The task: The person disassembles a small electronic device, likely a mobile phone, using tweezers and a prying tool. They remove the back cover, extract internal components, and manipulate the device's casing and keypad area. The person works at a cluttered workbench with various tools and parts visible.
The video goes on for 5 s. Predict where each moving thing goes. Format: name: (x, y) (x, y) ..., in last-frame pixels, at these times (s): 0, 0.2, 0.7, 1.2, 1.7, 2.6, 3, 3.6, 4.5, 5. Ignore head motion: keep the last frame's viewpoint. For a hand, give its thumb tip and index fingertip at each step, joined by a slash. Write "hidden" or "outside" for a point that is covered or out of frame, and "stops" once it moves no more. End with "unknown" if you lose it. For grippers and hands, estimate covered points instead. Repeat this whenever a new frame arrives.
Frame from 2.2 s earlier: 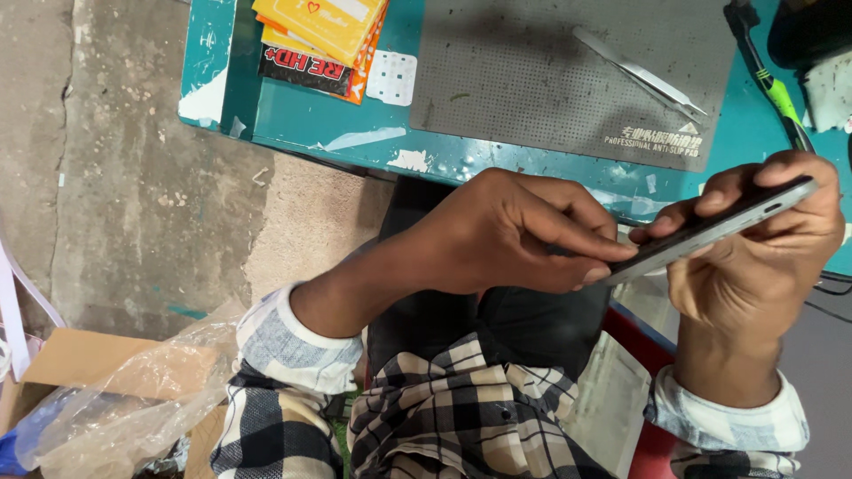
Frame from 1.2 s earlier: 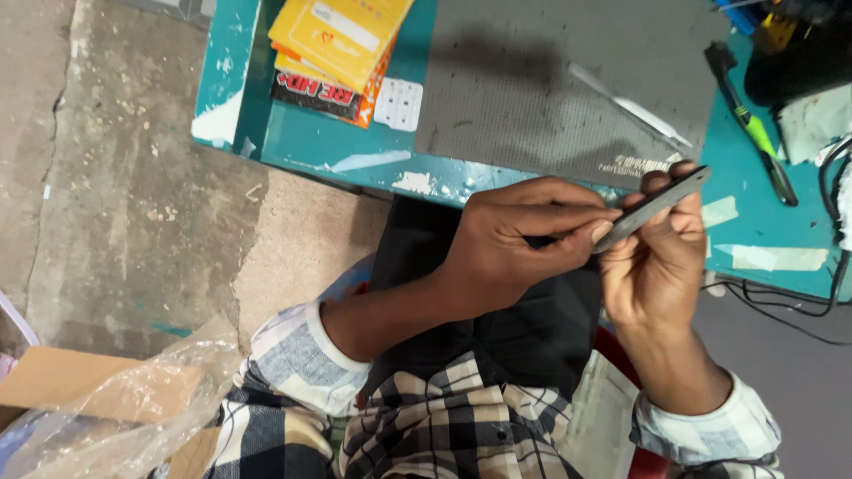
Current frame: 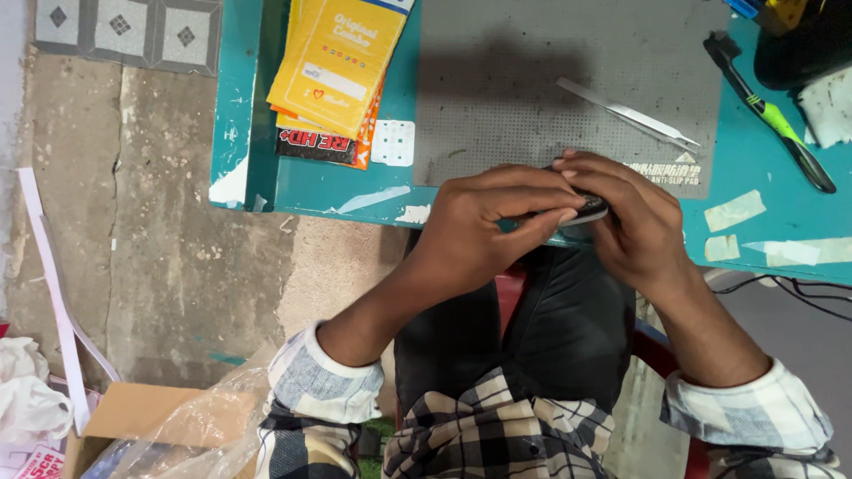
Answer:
grey and black keypad phone: (580, 204) (590, 202) (602, 197) (599, 207) (589, 205) (571, 178) (569, 152) (534, 142) stops
left hand: (565, 219)/(578, 198) (564, 223)/(582, 205) (574, 235)/(587, 211) (577, 247)/(582, 220) (559, 242)/(572, 213) (556, 203)/(563, 184) (574, 169)/(578, 133) (538, 144)/(530, 113) (536, 159)/(548, 146) (543, 155)/(541, 124)
right hand: (576, 193)/(572, 172) (584, 185)/(574, 173) (589, 182)/(580, 167) (594, 187)/(583, 182) (598, 192)/(580, 175) (574, 167)/(572, 143) (577, 157)/(587, 106) (550, 371)/(547, 363) (463, 348)/(459, 343) (471, 331)/(479, 328)

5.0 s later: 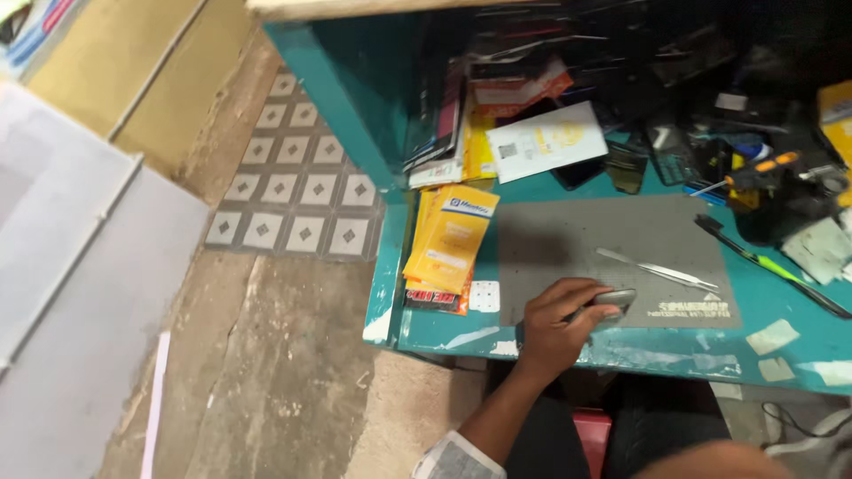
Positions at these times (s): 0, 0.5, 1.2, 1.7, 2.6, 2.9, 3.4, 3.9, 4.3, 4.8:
grey and black keypad phone: (606, 302) (613, 301) (613, 301) (599, 287) (621, 302) (614, 303) (625, 312) (641, 321) stops
left hand: (614, 310)/(606, 288) (619, 310)/(616, 289) (619, 311)/(615, 286) (593, 287)/(581, 267) (600, 309)/(604, 297) (590, 301)/(597, 296) (605, 307)/(603, 295) (627, 317)/(631, 283) (641, 329)/(624, 283) (639, 331)/(620, 293)
right hand: (592, 451)/(600, 444) (600, 404)/(615, 401) (645, 346)/(673, 352) (600, 332)/(615, 266) (614, 331)/(624, 272) (614, 335)/(627, 281) (614, 343)/(634, 282) (633, 363)/(649, 279) (646, 362)/(646, 281) (646, 363)/(642, 286)

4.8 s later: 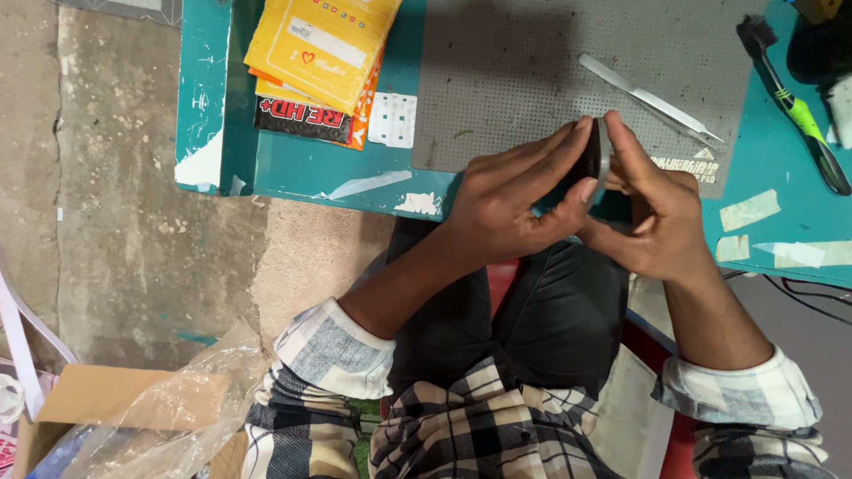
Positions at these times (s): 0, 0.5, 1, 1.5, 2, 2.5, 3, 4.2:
grey and black keypad phone: (596, 166) (583, 168) (576, 142) (562, 147) (593, 122) (605, 128) (605, 129) (625, 128)
left hand: (588, 183)/(583, 125) (574, 173)/(573, 124) (568, 146)/(559, 84) (548, 130)/(534, 71) (579, 172)/(580, 121) (575, 183)/(587, 138) (568, 192)/(580, 143) (591, 192)/(599, 140)
right hand: (577, 216)/(613, 116) (573, 216)/(601, 123) (575, 202)/(587, 146) (581, 212)/(590, 160) (587, 187)/(608, 143) (576, 183)/(616, 161) (577, 189)/(612, 161) (594, 187)/(626, 155)

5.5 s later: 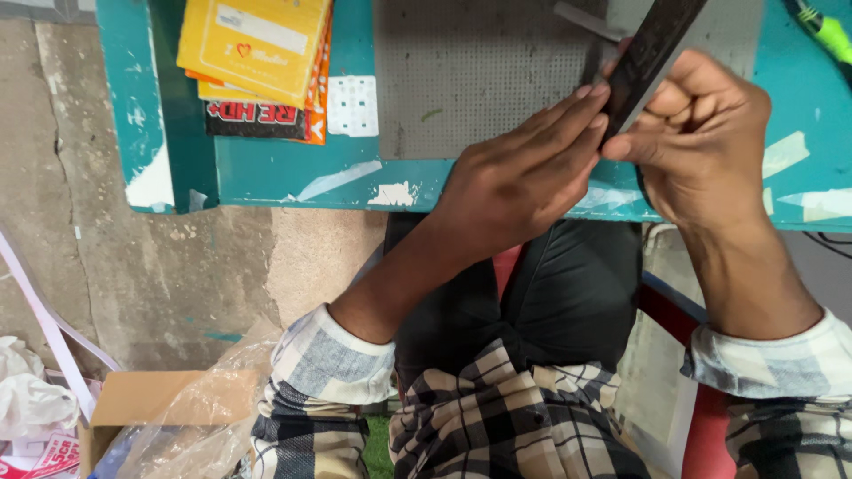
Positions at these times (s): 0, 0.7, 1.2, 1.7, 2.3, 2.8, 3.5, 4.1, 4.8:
grey and black keypad phone: (650, 64) (616, 28) (618, 21) (567, 45) (527, 64) (521, 92) (535, 98) (549, 106) (555, 104)
silver metal tweezers: (599, 27) (599, 27) (599, 27) (599, 27) (599, 27) (599, 27) (824, 64) (723, 140) (700, 218)
left hand: (586, 166)/(599, 126) (563, 116)/(574, 85) (559, 113)/(574, 76) (553, 100)/(554, 16) (475, 73)/(487, 109) (522, 101)/(479, 1) (532, 102)/(496, 12) (557, 98)/(521, 8) (577, 101)/(536, 19)
right hand: (614, 141)/(633, 69) (579, 92)/(585, 30) (575, 82)/(588, 7) (539, 117)/(566, 17) (558, 119)/(575, 52) (561, 151)/(578, 98) (729, 88)/(771, 70) (619, 144)/(674, 122) (622, 165)/(639, 170)

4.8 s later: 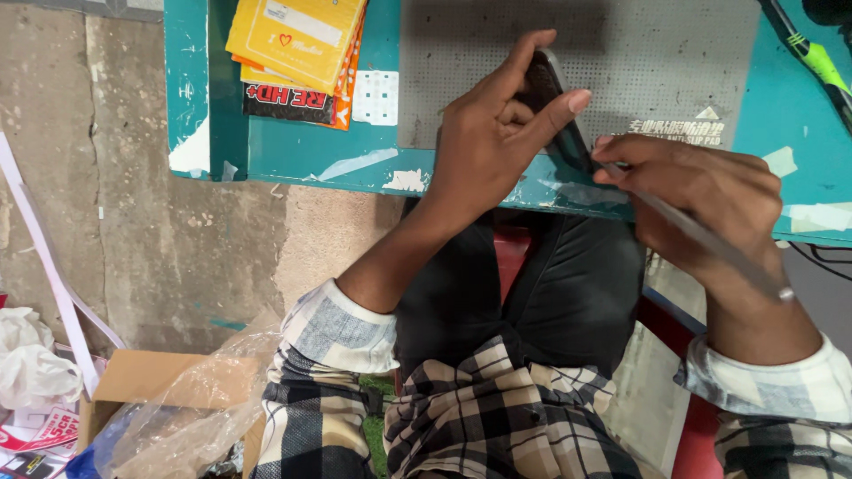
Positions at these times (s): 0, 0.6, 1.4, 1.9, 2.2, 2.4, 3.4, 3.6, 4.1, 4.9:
grey and black keypad phone: (559, 112) (564, 112) (566, 112) (569, 113) (568, 112) (570, 112) (573, 109) stops
silver metal tweezers: (692, 228) (722, 154) (722, 205) (725, 146) (715, 160) (710, 169) (730, 135) (716, 185) (643, 212) (737, 172)
left hand: (579, 109)/(545, 33) (594, 129)/(558, 30) (583, 152)/(543, 36) (588, 152)/(546, 34) (590, 152)/(552, 33) (591, 154)/(550, 37) (599, 148)/(564, 21) (599, 151)/(564, 21) (590, 151)/(563, 22) (600, 147)/(570, 20)
right hand: (617, 169)/(631, 172) (631, 148)/(654, 143) (615, 169)/(636, 170) (656, 147)/(684, 129) (632, 140)/(686, 130) (626, 142)/(668, 130) (668, 120)/(684, 118) (639, 135)/(650, 145) (611, 150)/(602, 164) (631, 140)/(666, 131)

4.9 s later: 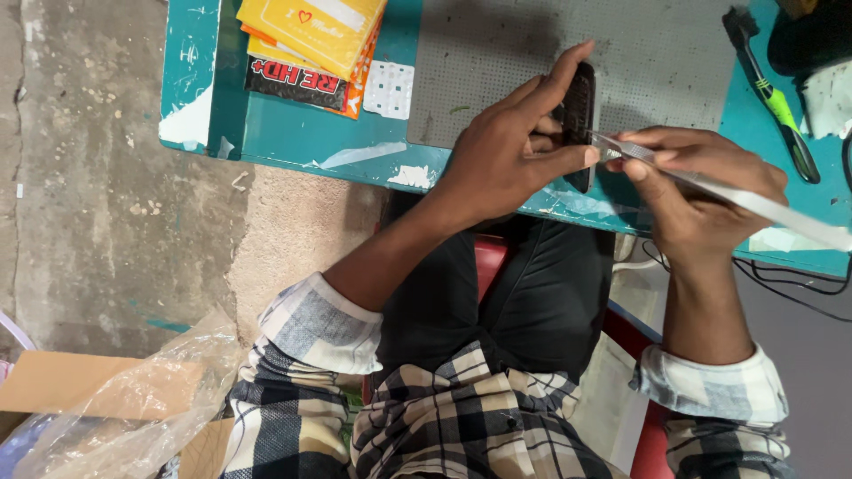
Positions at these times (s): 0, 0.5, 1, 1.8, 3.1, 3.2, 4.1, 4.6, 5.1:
silver metal tweezers: (726, 193) (740, 164) (708, 215) (629, 227) (703, 192) (694, 211) (704, 201) (717, 175) (697, 209)
right hand: (629, 158)/(663, 152) (671, 140)/(713, 139) (626, 159)/(663, 161) (592, 150)/(603, 164) (633, 142)/(643, 153) (636, 136)/(635, 156) (623, 134)/(633, 149) (631, 132)/(654, 136) (632, 147)/(632, 155)

